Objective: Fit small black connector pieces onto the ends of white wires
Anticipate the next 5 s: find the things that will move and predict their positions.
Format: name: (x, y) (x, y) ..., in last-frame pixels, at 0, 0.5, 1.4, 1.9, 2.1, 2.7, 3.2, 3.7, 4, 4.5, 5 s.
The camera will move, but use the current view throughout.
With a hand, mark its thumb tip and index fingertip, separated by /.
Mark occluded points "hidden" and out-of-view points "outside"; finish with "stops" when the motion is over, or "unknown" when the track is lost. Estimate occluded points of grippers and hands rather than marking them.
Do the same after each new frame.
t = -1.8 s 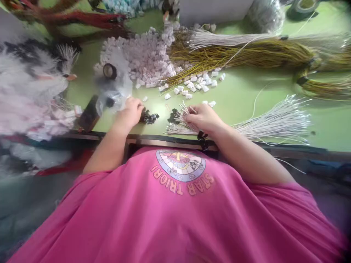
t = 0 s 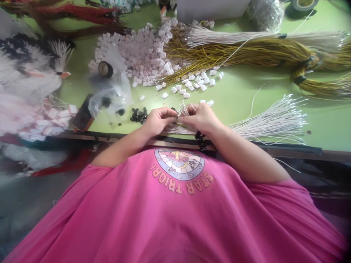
left hand: (178, 120)/(177, 116) (178, 120)/(176, 116) (179, 120)/(177, 116) (177, 120)/(178, 118) (178, 120)/(179, 119) (174, 120)/(175, 117) (177, 119)/(175, 115) (177, 119)/(175, 116) (177, 120)/(176, 116) (177, 120)/(177, 118) (149, 108)/(150, 106)

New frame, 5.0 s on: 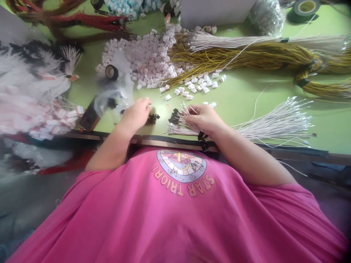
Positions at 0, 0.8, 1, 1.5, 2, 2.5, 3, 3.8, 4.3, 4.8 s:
bundle of white wires: (250, 130) (250, 131) (250, 130) (250, 130) (250, 130) (238, 133) (247, 131) (252, 131) stops
left hand: (152, 109)/(153, 107) (174, 113)/(175, 114) (178, 117)/(176, 114) (179, 119)/(177, 115) (178, 120)/(177, 117) (180, 122)/(182, 121) (151, 111)/(154, 109) (176, 117)/(177, 117) (180, 120)/(178, 117) (179, 121)/(182, 120)
right hand: (185, 119)/(184, 118) (183, 119)/(183, 121) (184, 118)/(185, 122) (182, 119)/(184, 123) (182, 120)/(189, 124) (180, 122)/(188, 126) (182, 118)/(182, 118) (182, 120)/(183, 121) (182, 121)/(185, 123) (181, 121)/(190, 124)

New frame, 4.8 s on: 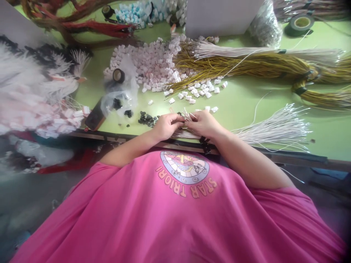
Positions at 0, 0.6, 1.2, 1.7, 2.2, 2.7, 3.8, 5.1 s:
left hand: (182, 124)/(185, 122) (157, 115)/(159, 115) (181, 119)/(178, 117) (182, 121)/(181, 118) (182, 120)/(180, 116) (183, 121)/(183, 117) (155, 116)/(155, 118) (178, 119)/(179, 117)
right hand: (185, 124)/(193, 127) (188, 120)/(185, 119) (187, 122)/(187, 123) (186, 119)/(189, 125) (186, 120)/(187, 125) (186, 122)/(187, 127) (188, 119)/(189, 123) (186, 122)/(184, 123)

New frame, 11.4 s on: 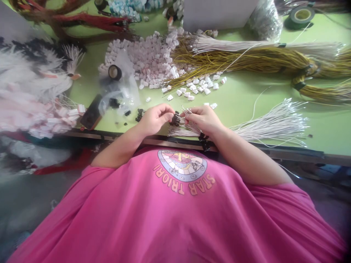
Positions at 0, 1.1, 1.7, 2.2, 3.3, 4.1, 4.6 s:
left hand: (175, 113)/(172, 116) (180, 120)/(184, 117) (178, 121)/(181, 120) (146, 112)/(151, 112) (178, 116)/(179, 113) (180, 118)/(182, 117) (164, 113)/(167, 109)

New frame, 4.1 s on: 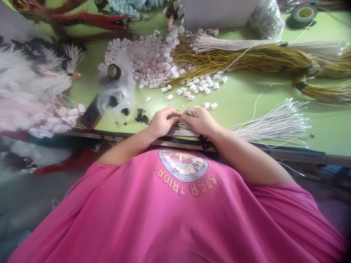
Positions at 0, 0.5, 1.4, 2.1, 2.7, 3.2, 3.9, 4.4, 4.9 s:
left hand: (180, 118)/(182, 116) (164, 113)/(167, 109) (163, 116)/(164, 114) (181, 118)/(179, 113) (184, 119)/(181, 115) (173, 118)/(176, 113) (170, 118)/(174, 113) (183, 119)/(179, 116) (184, 119)/(180, 115)

